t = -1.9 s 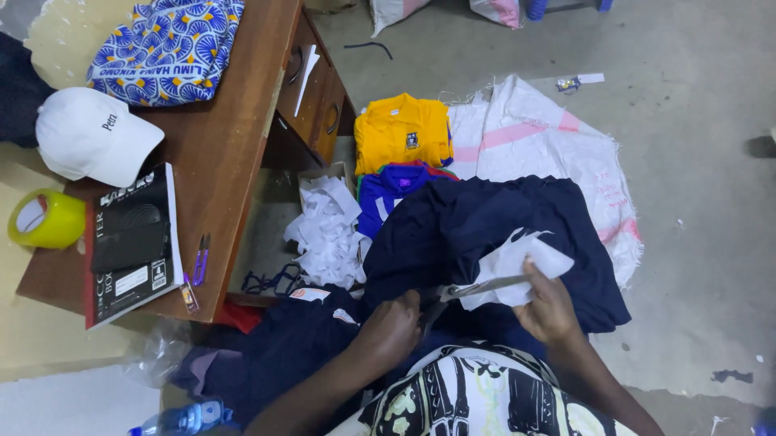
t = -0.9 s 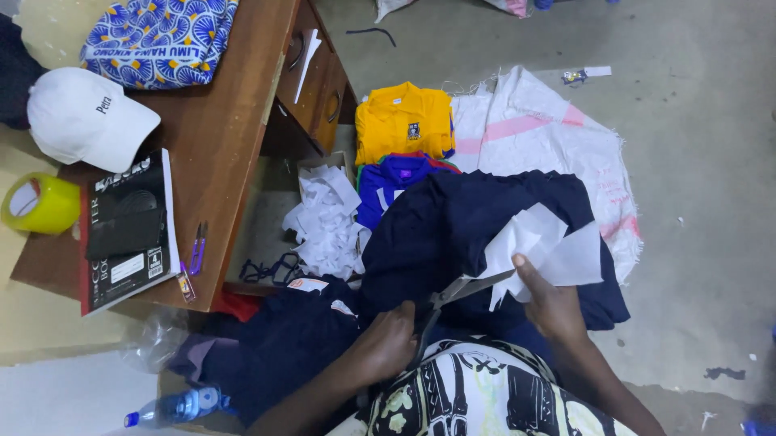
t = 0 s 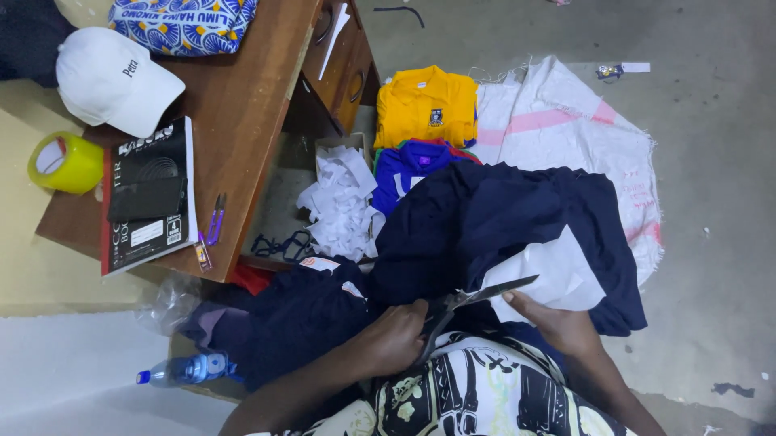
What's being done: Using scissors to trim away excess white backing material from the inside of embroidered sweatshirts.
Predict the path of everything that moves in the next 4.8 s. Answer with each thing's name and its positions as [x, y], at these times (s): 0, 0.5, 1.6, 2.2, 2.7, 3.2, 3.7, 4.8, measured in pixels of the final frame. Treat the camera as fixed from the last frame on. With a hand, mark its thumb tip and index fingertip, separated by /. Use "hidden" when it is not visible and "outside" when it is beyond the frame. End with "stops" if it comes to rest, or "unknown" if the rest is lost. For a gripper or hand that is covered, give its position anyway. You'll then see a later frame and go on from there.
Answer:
large black-handled scissors: [453, 300] [452, 287] [455, 296] [463, 294] [467, 291] [462, 289] [445, 275] [441, 308]
white backing scraps: [546, 274] [544, 278] [563, 254] [555, 269] [537, 283] [534, 284] [525, 296] [502, 316]
left hand: [418, 338]/[417, 330] [406, 303]/[404, 293] [429, 335]/[425, 328] [429, 334]/[432, 327] [452, 324]/[444, 316] [430, 319]/[432, 301] [403, 285]/[403, 262] [403, 343]/[399, 342]
right hand: [512, 299]/[514, 292] [567, 272]/[547, 262] [534, 283]/[537, 262] [532, 285]/[534, 277] [511, 294]/[514, 294] [530, 304]/[517, 290] [555, 278]/[533, 270] [494, 296]/[497, 298]

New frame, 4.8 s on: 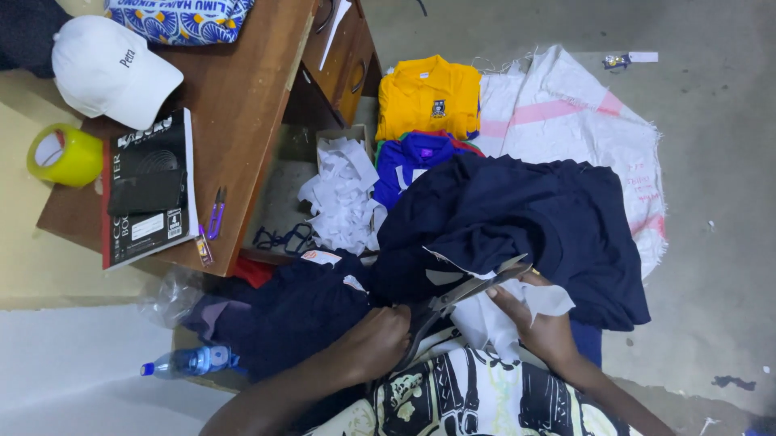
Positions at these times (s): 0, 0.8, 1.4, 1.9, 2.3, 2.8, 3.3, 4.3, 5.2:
large black-handled scissors: [441, 304] [380, 210] [259, 248] [496, 213] [458, 245] [417, 217] [431, 205] [436, 209] [448, 229]
navy embroidered sweatshirt: [467, 228] [461, 235] [333, 312] stops
navy embroidered sweatshirt: hidden [585, 248] [585, 248] [585, 248] [585, 254] [569, 245] [536, 259] [599, 275] [572, 269]
white backing scraps: [503, 312] [530, 319] [502, 339] [565, 279] [588, 203] [495, 323] [541, 245] [624, 265] [510, 287]
left hand: [402, 339]/[399, 338] [402, 239]/[404, 224] [286, 282]/[286, 274] [508, 253]/[506, 255] [467, 285]/[470, 285] [465, 275]/[466, 260] [485, 246]/[481, 221] [470, 255]/[454, 249] [478, 280]/[472, 277]
right hand: [495, 293]/[498, 294] [533, 307]/[526, 302] [496, 350]/[508, 348] [558, 280]/[560, 264] [607, 214]/[592, 192] [526, 325]/[485, 297] [539, 249]/[529, 239] [625, 262]/[625, 247] [535, 284]/[532, 280]

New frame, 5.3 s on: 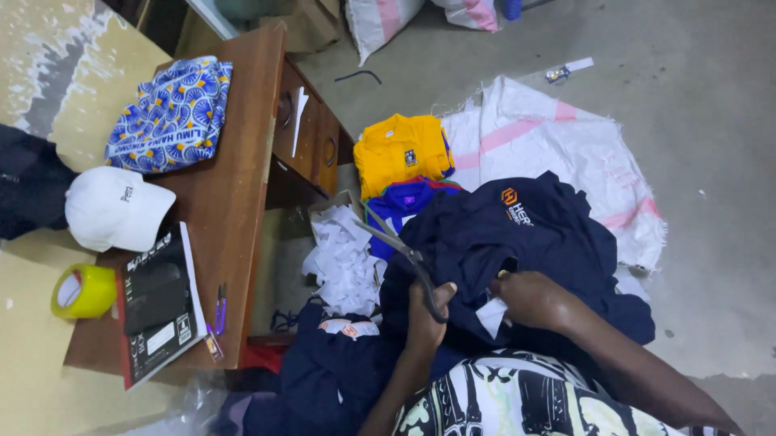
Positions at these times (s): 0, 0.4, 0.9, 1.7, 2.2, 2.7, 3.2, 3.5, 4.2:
large black-handled scissors: [412, 256] [440, 267] [359, 239] [326, 251] [346, 238] [357, 237] [402, 231] [475, 212] [455, 293]
navy embroidered sweatshirt: [473, 257] [463, 262] [455, 269] [474, 297] [449, 321] [451, 306] [449, 271] [433, 270] [432, 260]
white backing scraps: [492, 315] [503, 261] [479, 289] [503, 249] [478, 309] [484, 272] [532, 291] [511, 307] [536, 306]
white backing sheet: hidden hidden [450, 247] [433, 270] [431, 255] [429, 242] [502, 225] [495, 239] [518, 246]
left hand: [450, 298]/[446, 286] [464, 300]/[455, 290] [415, 245]/[401, 244] [405, 288]/[399, 276] [388, 271]/[381, 258] [390, 258]/[396, 253] [455, 265]/[445, 247] [472, 256]/[469, 238] [459, 325]/[452, 305]
right hand: [504, 306]/[498, 296] [499, 250]/[492, 247] [482, 276]/[466, 267] [504, 265]/[506, 235] [495, 289]/[458, 269] [488, 250]/[472, 236] [521, 247]/[505, 245] [498, 287]/[498, 274] [516, 293]/[511, 272]

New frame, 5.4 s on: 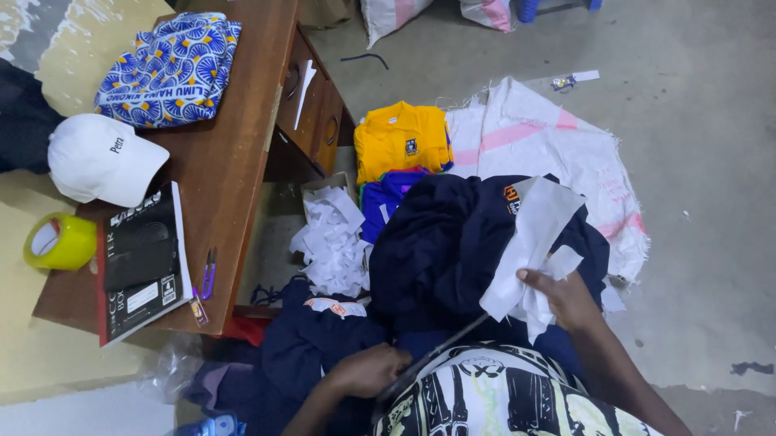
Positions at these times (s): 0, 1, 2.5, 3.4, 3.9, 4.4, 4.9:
large black-handled scissors: [430, 356] [441, 326] [425, 301] [455, 313] [446, 320] [481, 274] [429, 246]
navy embroidered sweatshirt: [436, 254] [423, 263] [427, 259] [418, 265] [435, 261] [424, 260] [452, 269]
white backing scraps: [543, 300] [520, 329] [552, 304] [552, 303] [572, 298] [528, 333] [557, 320]
white backing sheet: [531, 242] [512, 266] [509, 295] [511, 272] [541, 261] [494, 276] [526, 258]
left hand: [407, 376]/[399, 384] [425, 367]/[419, 362] [382, 321]/[380, 298] [435, 352]/[429, 343] [430, 359]/[430, 352] [478, 315]/[466, 306] [464, 296]/[461, 291]
right hand: [527, 278]/[525, 260] [490, 314]/[503, 330] [551, 275]/[516, 274] [537, 285]/[520, 263] [568, 273]/[548, 242] [517, 331]/[500, 299] [534, 297]/[518, 287]

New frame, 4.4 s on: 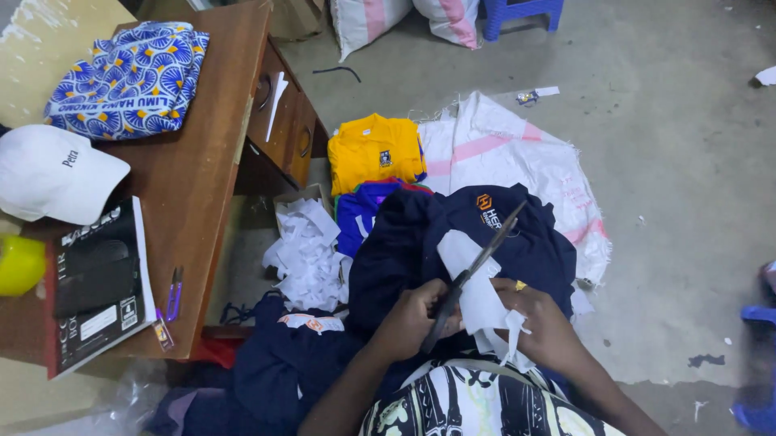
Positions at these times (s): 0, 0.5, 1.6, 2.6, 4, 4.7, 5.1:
large black-handled scissors: [462, 280] [411, 253] [427, 321] [409, 324] [412, 338] [416, 332] [417, 324]
navy embroidered sweatshirt: [406, 266] [434, 275] [399, 272] [404, 271] [401, 275] [393, 275] [390, 277]
white backing scraps: [509, 337] [536, 322] [487, 347] [507, 345] [496, 356] [469, 349] [473, 342]
white backing sheet: [475, 281] [505, 262] [486, 274] [505, 300] [494, 302] [478, 306] [454, 316]
left hand: [460, 321]/[449, 311] [446, 302]/[443, 297] [406, 365]/[401, 360] [371, 350]/[368, 337] [379, 379]/[377, 368] [392, 376]/[388, 371] [400, 368]/[395, 363]
right hand: [498, 334]/[482, 303] [514, 301]/[498, 292] [472, 314]/[480, 302] [505, 319]/[496, 293] [488, 323]/[490, 319] [466, 335]/[469, 309] [449, 350]/[451, 293]

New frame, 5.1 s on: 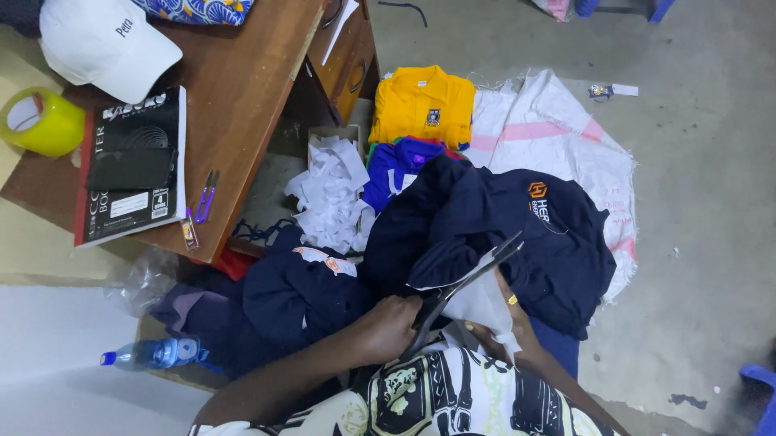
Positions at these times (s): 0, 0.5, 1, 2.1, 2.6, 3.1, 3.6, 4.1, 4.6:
large black-handled scissors: [444, 294] [440, 219] [481, 205] [435, 309] [430, 306] [436, 291] [434, 257] [435, 203] [135, 345]
navy embroidered sweatshirt: [427, 240] [449, 254] [477, 257] [468, 239] [455, 237] [437, 236] [436, 235] [433, 251] [335, 296]
white backing scraps: [495, 327] [555, 311] [558, 267] [515, 301] [497, 296] [468, 302] [464, 298] [498, 308] [511, 307]
white backing sheet: [483, 297] [555, 311] [558, 267] [515, 301] [497, 296] [468, 302] [464, 298] [498, 308] [511, 307]
left hand: [416, 331]/[412, 325] [442, 259]/[438, 237] [482, 234]/[482, 219] [406, 351]/[389, 349] [405, 352]/[391, 352] [425, 340]/[410, 332] [437, 306]/[425, 307] [456, 249]/[448, 234] [211, 348]/[197, 311]
right hand: [467, 328]/[485, 273] [558, 294]/[546, 293] [576, 272]/[543, 236] [526, 253]/[512, 255] [511, 246]/[500, 247] [475, 263]/[468, 264] [456, 272]/[457, 279] [499, 267]/[500, 274] [516, 270]/[516, 263]

